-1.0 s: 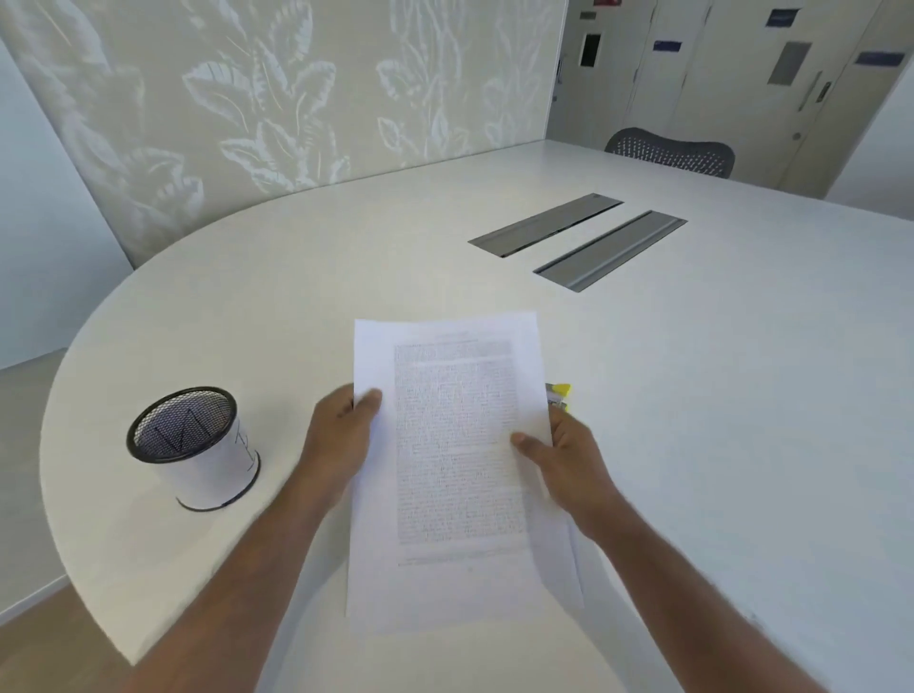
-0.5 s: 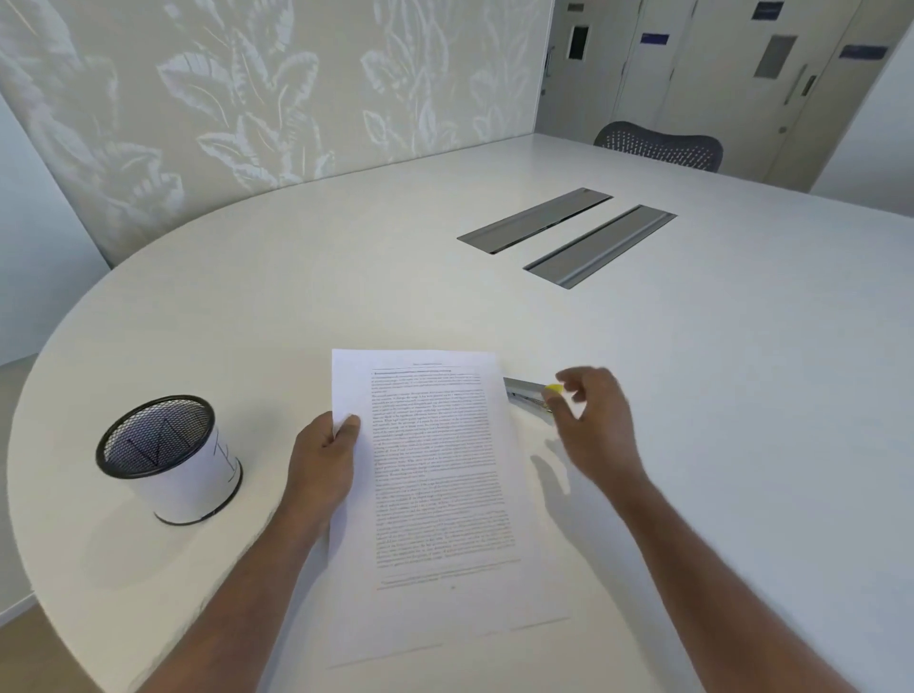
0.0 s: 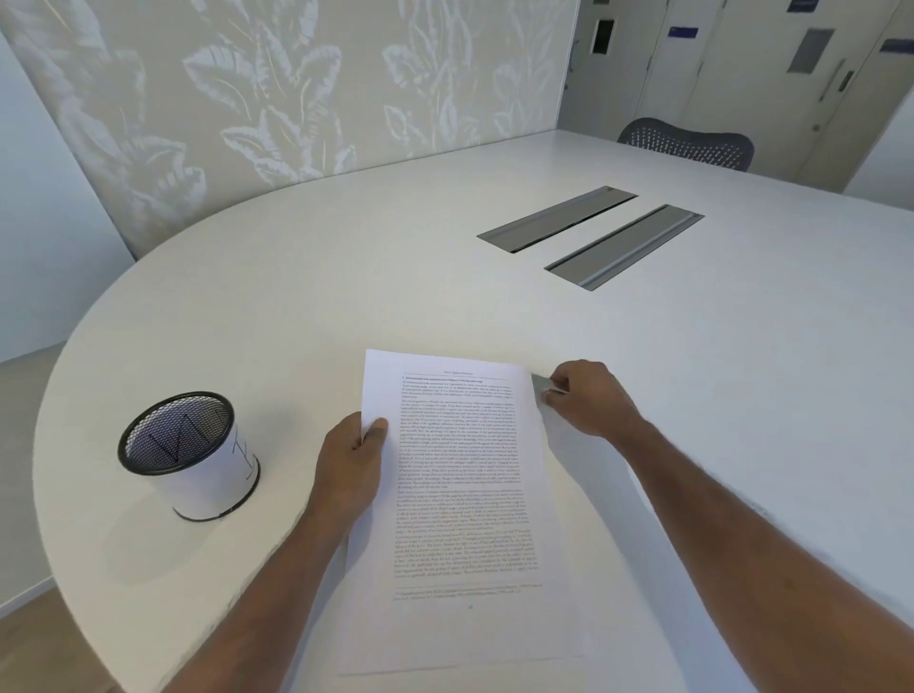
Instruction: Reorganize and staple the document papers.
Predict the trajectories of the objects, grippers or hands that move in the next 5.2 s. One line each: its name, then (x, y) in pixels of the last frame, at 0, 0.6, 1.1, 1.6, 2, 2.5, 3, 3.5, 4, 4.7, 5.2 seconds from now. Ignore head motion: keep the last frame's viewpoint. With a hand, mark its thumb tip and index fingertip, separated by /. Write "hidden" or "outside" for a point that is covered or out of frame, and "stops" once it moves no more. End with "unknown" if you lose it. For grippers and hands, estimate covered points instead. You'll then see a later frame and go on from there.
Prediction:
printed white document pages: (460, 486) (479, 502) (481, 516) (492, 512) (497, 518) (485, 513) (476, 480) (474, 446) (494, 423) (475, 451) (470, 399)
silver and yellow stapler: (548, 386) (521, 313) (511, 332) (488, 329) (487, 326) (577, 304) (586, 335) (597, 376) (613, 434) stops
left hand: (378, 420)/(377, 449) (416, 414)/(393, 446) (429, 417)/(403, 449) (436, 417)/(413, 449) (441, 418)/(419, 450) (420, 420)/(393, 448) (386, 404)/(413, 404) (387, 378)/(401, 409) (523, 437)/(526, 358) (586, 475)/(551, 388) (481, 405)/(478, 339)
right hand: (549, 392)/(567, 402) (531, 300)/(506, 303) (513, 324)/(493, 322) (487, 323)/(475, 320) (477, 321)/(474, 324) (569, 286)/(575, 313) (585, 420)/(612, 426) (539, 405)/(536, 394) (514, 406)/(476, 362) (559, 395)/(501, 372) (617, 384)/(462, 330)

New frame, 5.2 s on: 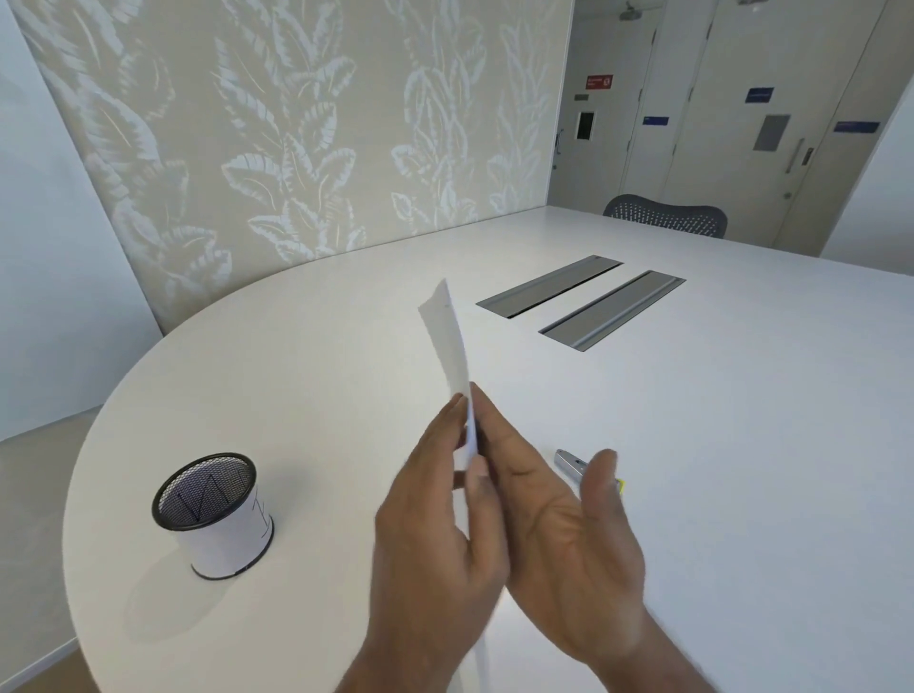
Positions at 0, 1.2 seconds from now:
printed white document pages: (464, 450) (449, 543)
left hand: (474, 456)/(471, 401) (367, 513)/(348, 528)
right hand: (571, 434)/(458, 393) (523, 551)/(535, 527)

